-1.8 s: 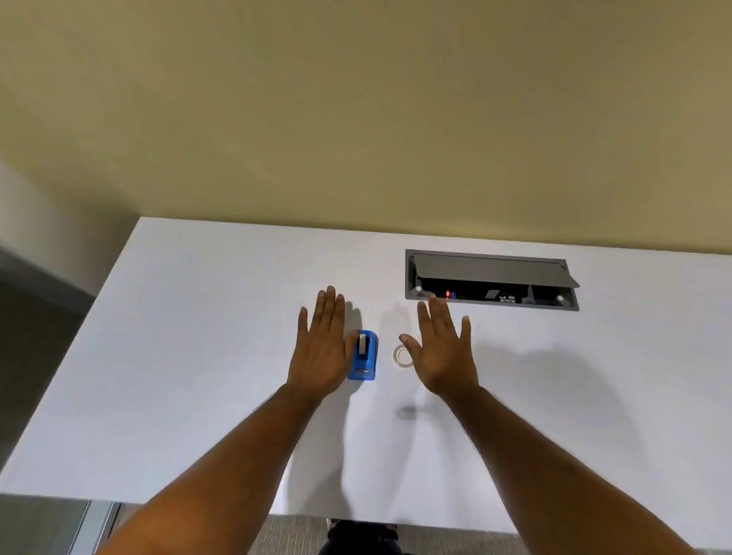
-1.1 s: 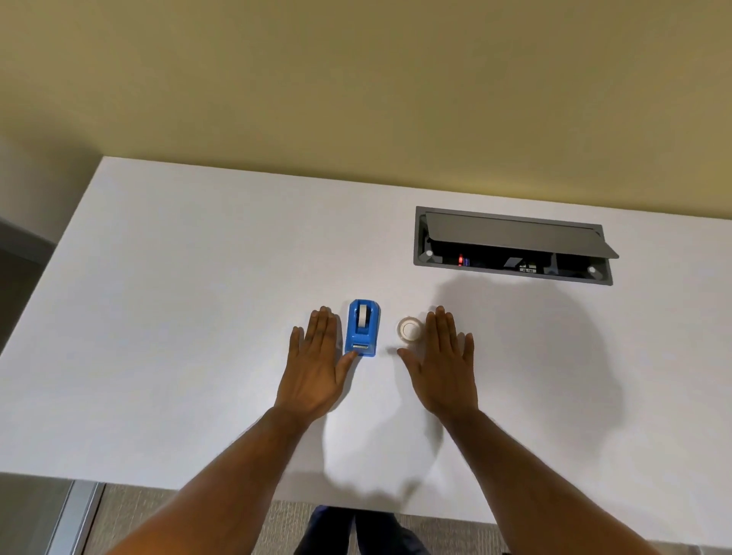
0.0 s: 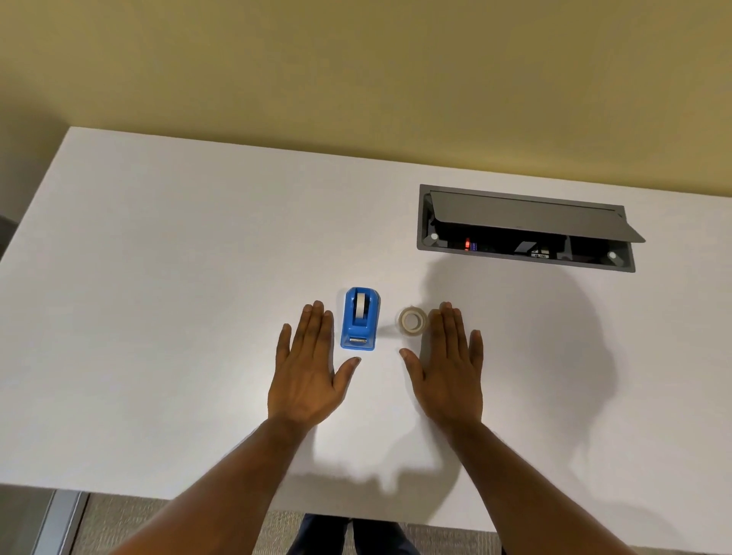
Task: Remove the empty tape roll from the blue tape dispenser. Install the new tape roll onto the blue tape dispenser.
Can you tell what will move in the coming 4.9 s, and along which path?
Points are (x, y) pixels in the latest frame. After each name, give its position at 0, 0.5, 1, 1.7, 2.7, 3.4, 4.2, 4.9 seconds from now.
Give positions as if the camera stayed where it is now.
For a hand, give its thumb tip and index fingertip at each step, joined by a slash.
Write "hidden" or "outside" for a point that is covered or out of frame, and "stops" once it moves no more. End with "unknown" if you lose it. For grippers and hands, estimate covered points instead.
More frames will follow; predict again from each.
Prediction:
empty white tape roll: (360, 306) (360, 306) (360, 306) (360, 297) (363, 310) (357, 311) (348, 307) (280, 308)
small black tape spindle: hidden hidden hidden hidden hidden hidden (367, 310) (381, 316)
left hand: (351, 357)/(323, 313) (375, 343)/(337, 307) (372, 335)/(335, 306) (375, 339)/(332, 306) (362, 316)/(358, 304) (356, 321)/(350, 306) (350, 315)/(342, 296) (291, 316)/(274, 287)
right hand: (410, 348)/(439, 314) (371, 325)/(385, 292) (358, 320)/(365, 291) (353, 311)/(363, 285) (361, 325)/(363, 297) (367, 322)/(366, 306) (367, 316)/(366, 301) (383, 327)/(385, 306)

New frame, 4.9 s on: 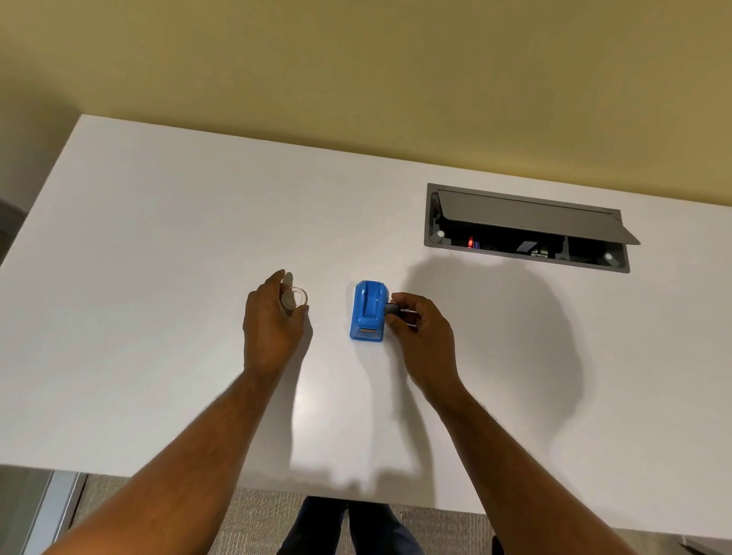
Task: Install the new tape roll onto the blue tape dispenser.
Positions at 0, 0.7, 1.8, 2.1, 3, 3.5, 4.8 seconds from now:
new clear tape roll: hidden hidden (420, 309) (405, 297) (389, 302) (384, 308) (378, 298)
small black tape spindle: (392, 308) (383, 308) (372, 302) (374, 298) (379, 300) hidden hidden
left hand: (303, 307)/(287, 278) (354, 300)/(360, 282) (368, 303)/(367, 292) (368, 300)/(370, 284) (376, 308)/(381, 290) (373, 311)/(376, 298) (363, 297)/(371, 284)
right hand: (394, 318)/(396, 298) (384, 316)/(388, 302) (405, 319)/(426, 304) (397, 308)/(408, 281) (386, 322)/(387, 285) (384, 326)/(385, 290) (389, 304)/(386, 296)

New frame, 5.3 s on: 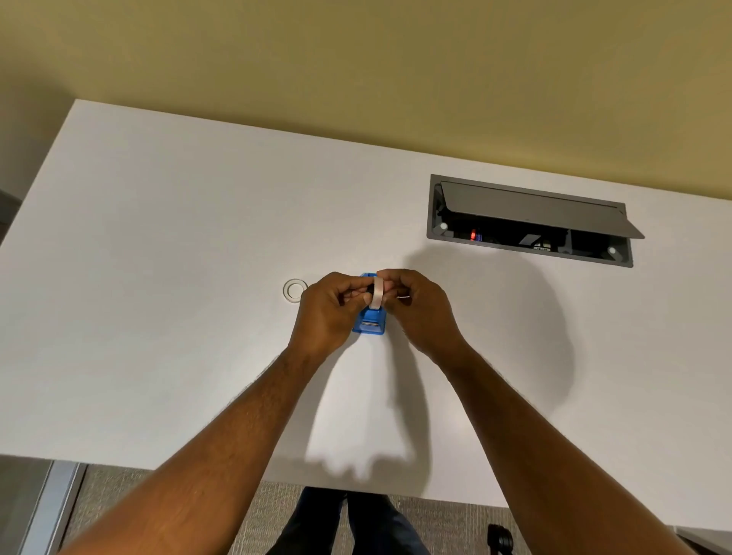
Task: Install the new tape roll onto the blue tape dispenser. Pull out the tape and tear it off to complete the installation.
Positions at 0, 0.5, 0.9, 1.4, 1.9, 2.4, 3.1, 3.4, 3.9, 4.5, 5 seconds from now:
left hand: (362, 295)/(369, 280) (369, 297)/(370, 284) (364, 293)/(366, 280) (350, 294)/(355, 277) (356, 301)/(359, 284) (358, 300)/(357, 286) (359, 309)/(356, 325) (368, 298)/(368, 316) (367, 300)/(370, 309) (363, 305)/(359, 320) (363, 307)/(359, 324)
right hand: (388, 295)/(382, 278) (387, 295)/(381, 275) (384, 297)/(381, 273) (376, 302)/(380, 276) (373, 300)/(377, 275) (371, 308)/(377, 277) (393, 314)/(379, 282) (389, 313)/(380, 283) (391, 298)/(386, 302) (397, 299)/(366, 262) (392, 291)/(358, 279)

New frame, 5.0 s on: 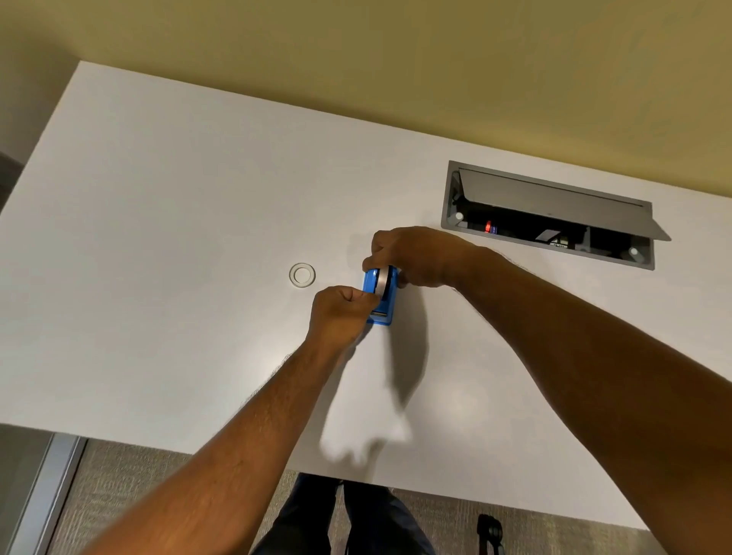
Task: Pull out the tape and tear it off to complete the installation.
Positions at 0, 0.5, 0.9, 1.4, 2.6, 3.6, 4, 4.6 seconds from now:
left hand: (371, 296)/(366, 313) (379, 327)/(366, 350) (376, 330)/(369, 354) (373, 323)/(366, 341) (357, 335)/(363, 330) (378, 321)/(376, 326) (374, 319)/(364, 341) (375, 314)/(356, 339)

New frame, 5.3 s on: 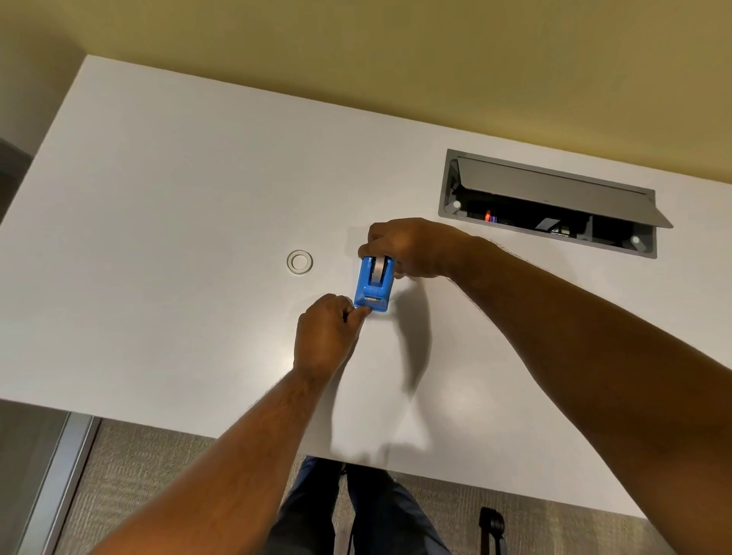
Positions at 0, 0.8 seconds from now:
left hand: (365, 305)/(347, 328) (345, 309)/(349, 305)
right hand: (397, 268)/(363, 250) (409, 283)/(408, 245)

